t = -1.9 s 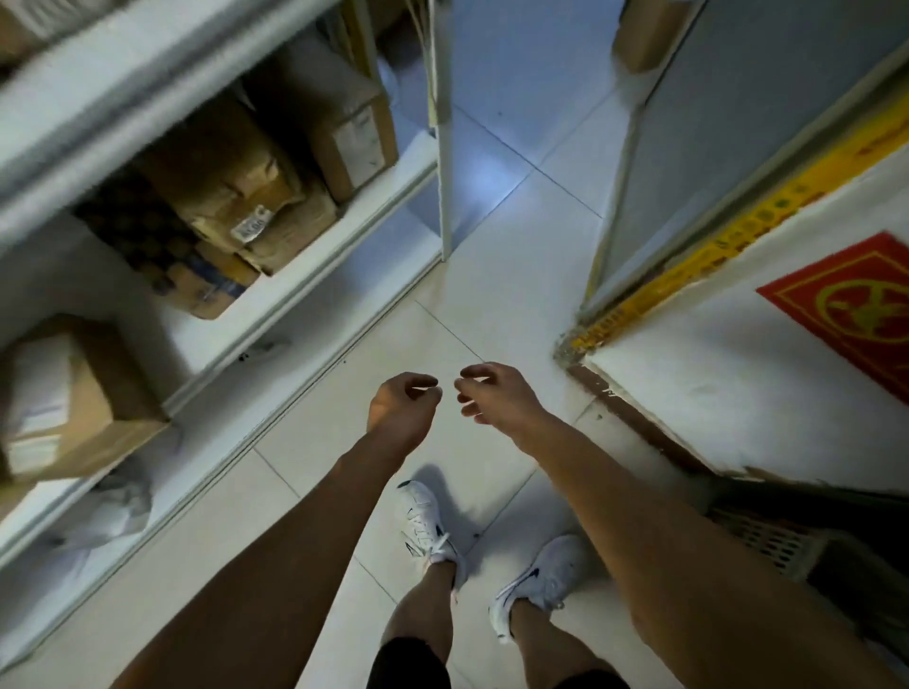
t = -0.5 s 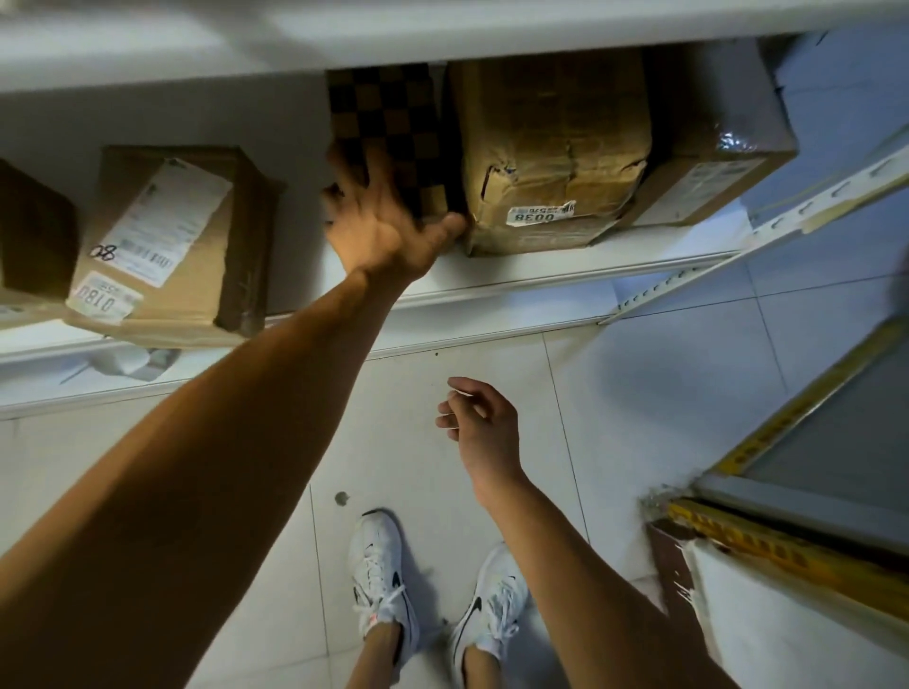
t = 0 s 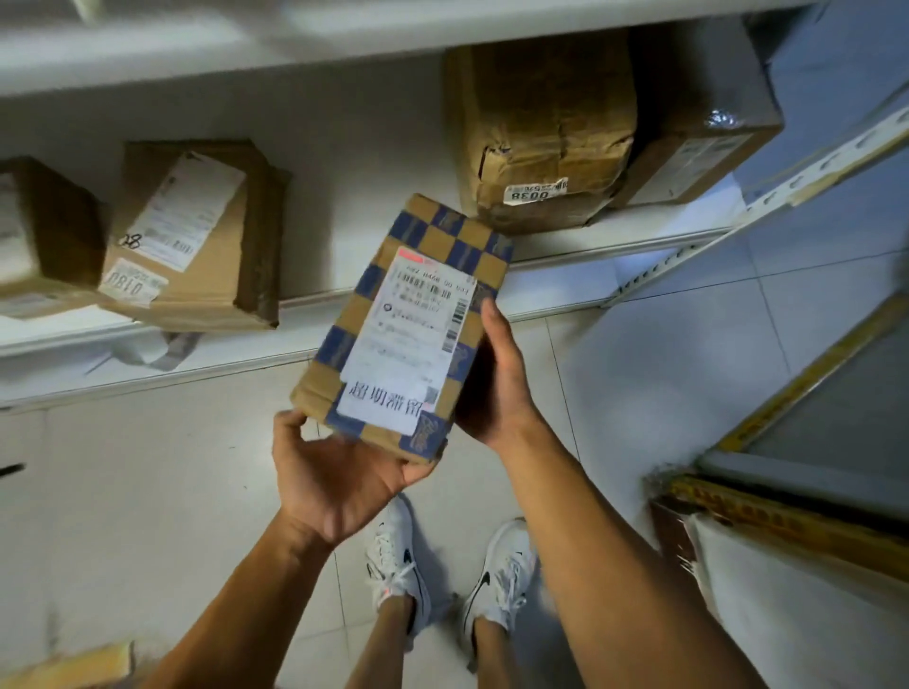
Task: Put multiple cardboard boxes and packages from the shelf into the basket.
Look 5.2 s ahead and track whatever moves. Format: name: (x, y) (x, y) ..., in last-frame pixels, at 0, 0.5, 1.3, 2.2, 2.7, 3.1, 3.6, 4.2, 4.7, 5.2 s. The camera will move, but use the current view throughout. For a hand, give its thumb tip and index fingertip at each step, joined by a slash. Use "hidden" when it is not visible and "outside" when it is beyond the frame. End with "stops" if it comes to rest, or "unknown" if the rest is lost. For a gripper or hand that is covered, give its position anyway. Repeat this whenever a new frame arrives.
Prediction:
blue and brown checkered box: (408, 330) (460, 395) (694, 540) outside outside outside outside outside outside outside
left hand: (331, 389)/(402, 370) (422, 427)/(420, 403) (641, 555)/(617, 483) outside outside outside outside outside outside outside
right hand: (467, 297)/(426, 305) (488, 368)/(478, 347) (730, 536)/(670, 483) outside outside outside outside outside outside outside

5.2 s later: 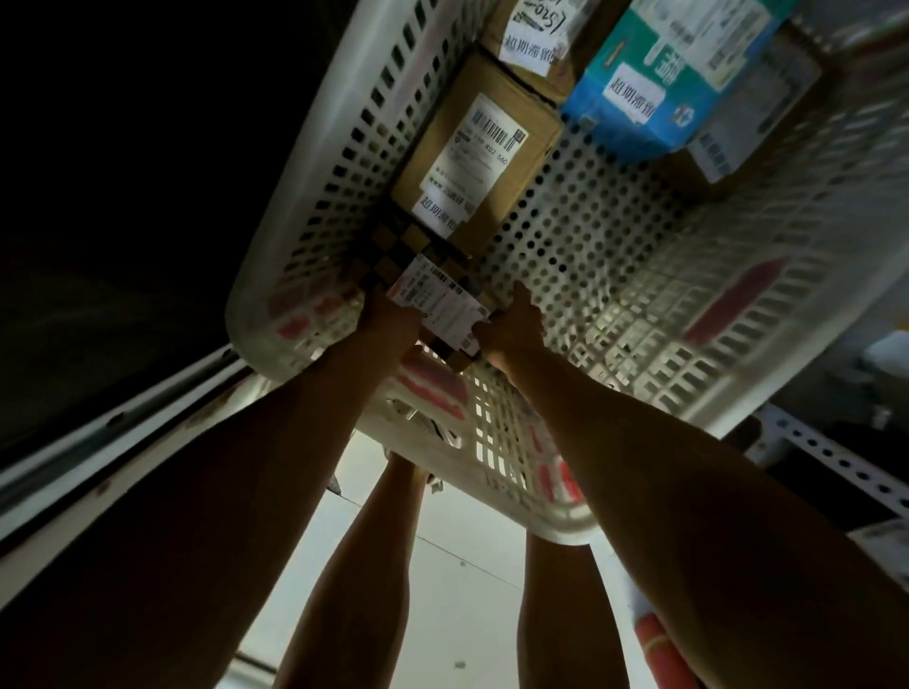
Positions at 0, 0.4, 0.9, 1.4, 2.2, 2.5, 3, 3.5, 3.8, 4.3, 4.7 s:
left hand: (420, 307)/(415, 287) (425, 335)/(428, 325) (389, 571)/(382, 541) outside outside outside outside outside outside outside outside
right hand: (477, 322)/(508, 273) (481, 369)/(492, 344) (507, 620)/(520, 471) outside outside outside outside outside outside outside outside

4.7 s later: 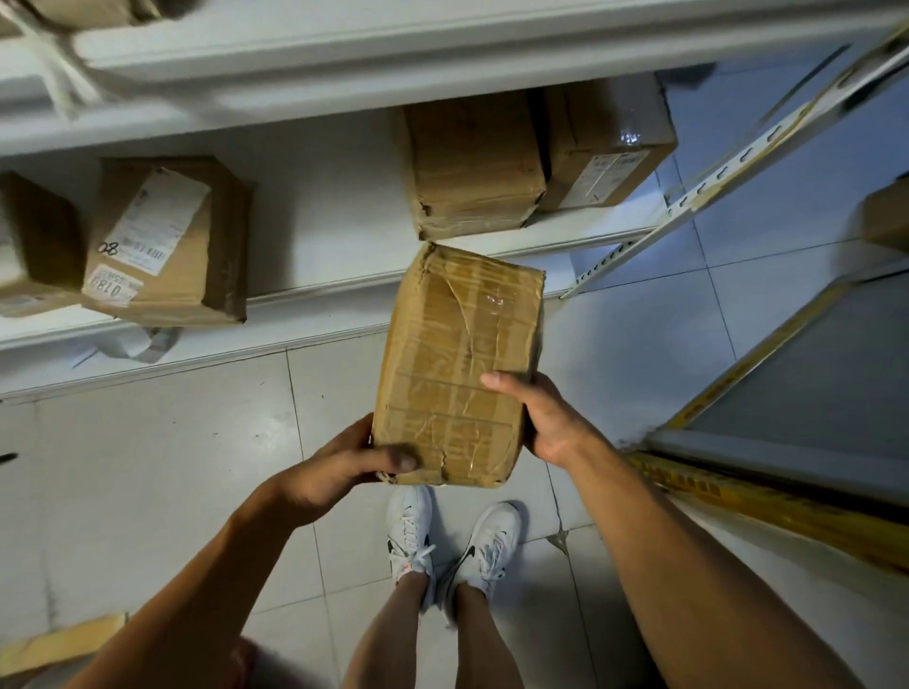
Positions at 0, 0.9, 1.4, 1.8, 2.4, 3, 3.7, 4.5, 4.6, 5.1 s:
worn tape-wrapped cardboard box: (459, 367) (481, 385) (504, 401) (498, 414) (498, 401) (544, 444) outside outside outside outside
left hand: (411, 465)/(425, 423) (498, 403)/(519, 414) (445, 383)/(461, 374) (459, 394)/(449, 388) (476, 423)/(467, 396) (520, 463)/(514, 435) outside/(758, 675) outside outside outside
right hand: (483, 386)/(470, 368) (517, 397)/(494, 392) (540, 452)/(526, 399) (509, 461)/(535, 373) (544, 463)/(521, 434) (590, 517)/(575, 483) outside outside outside outside

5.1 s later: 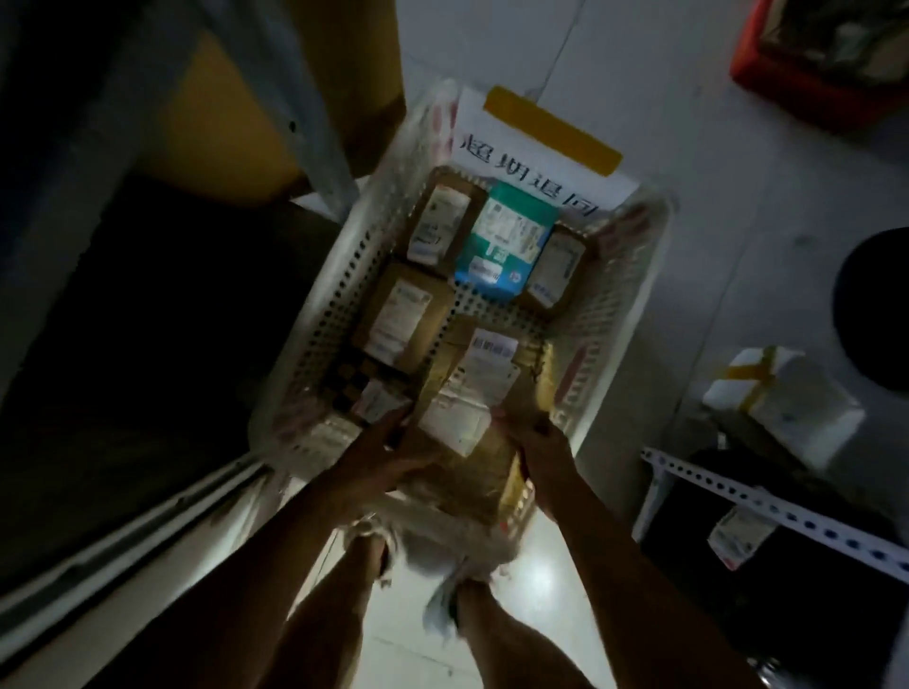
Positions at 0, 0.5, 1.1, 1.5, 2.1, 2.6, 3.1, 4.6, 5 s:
worn tape-wrapped cardboard box: (476, 412) (473, 341) (477, 342) (477, 342) (477, 342) hidden hidden hidden hidden
left hand: (440, 451)/(429, 403) (441, 387)/(436, 370) (448, 392)/(450, 383) (390, 454)/(388, 438) outside outside outside outside outside
right hand: (486, 411)/(499, 421) (474, 352)/(485, 350) (474, 398)/(467, 383) (443, 454)/(440, 439) outside outside outside outside outside

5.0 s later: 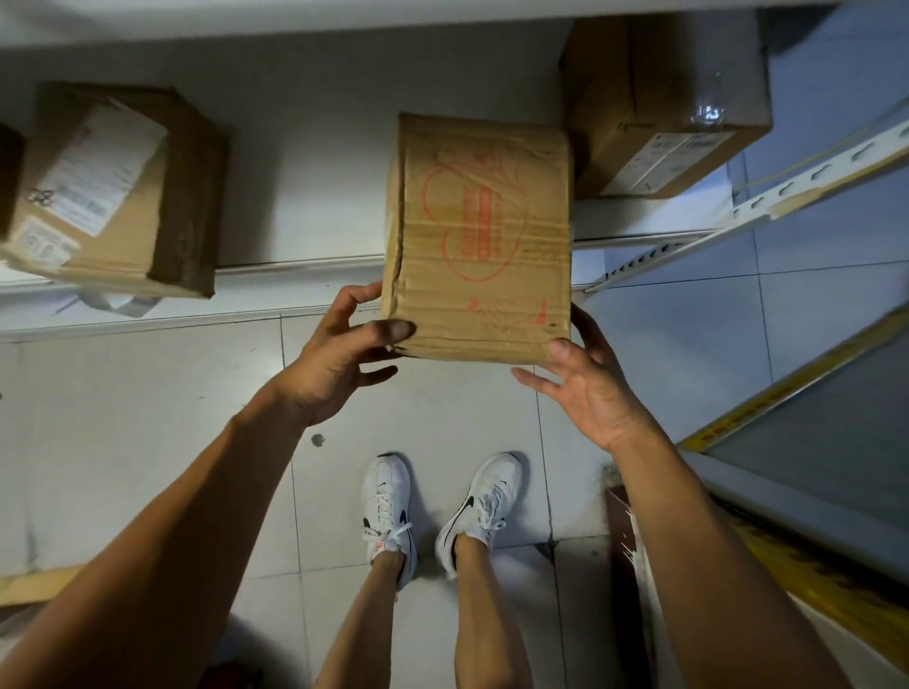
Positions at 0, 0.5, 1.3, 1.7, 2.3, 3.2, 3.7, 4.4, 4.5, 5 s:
cardboard box with red print: (479, 241) (479, 288) (466, 488) (465, 479) (502, 486) (515, 563) (508, 506) (487, 459) (488, 458) (522, 513)
left hand: (405, 337)/(395, 301) (376, 216)/(390, 282) (402, 426)/(395, 498) (407, 440)/(400, 480) (468, 570)/(430, 480) (413, 611)/(417, 528) (428, 424)/(441, 485) (431, 458)/(425, 469) (428, 468)/(419, 458) (456, 529)/(434, 452)
right hand: (535, 352)/(543, 309) (604, 233)/(545, 301) (521, 399)/(532, 510) (529, 431)/(524, 492) (509, 472)/(562, 446) (604, 517)/(565, 500) (552, 573)/(567, 443) (547, 524)/(570, 464) (551, 495)/(534, 481) (558, 594)/(544, 520)

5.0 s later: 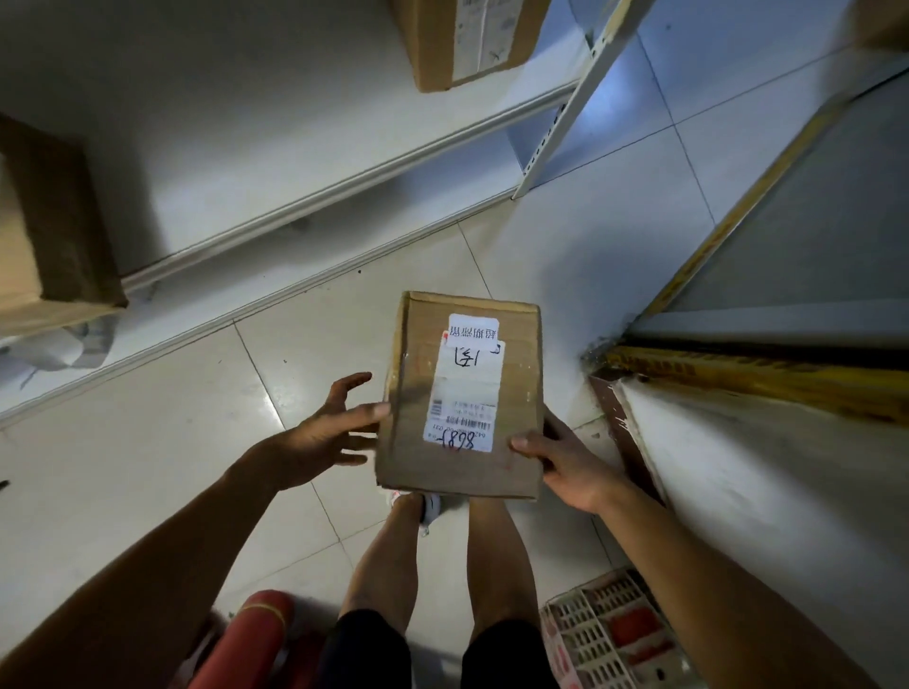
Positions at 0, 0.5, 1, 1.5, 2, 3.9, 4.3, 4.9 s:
cardboard box with red print: (463, 395) (515, 533) (491, 517) (547, 483) (598, 620) outside outside (700, 680)
left hand: (393, 419)/(380, 376) (496, 427)/(515, 384) (431, 461)/(460, 422) (481, 506)/(464, 446) (603, 663)/(558, 566) outside unknown
right hand: (507, 447)/(501, 403) (592, 497)/(537, 433) (576, 440)/(571, 372) (629, 572)/(590, 522) outside/(609, 636) unknown

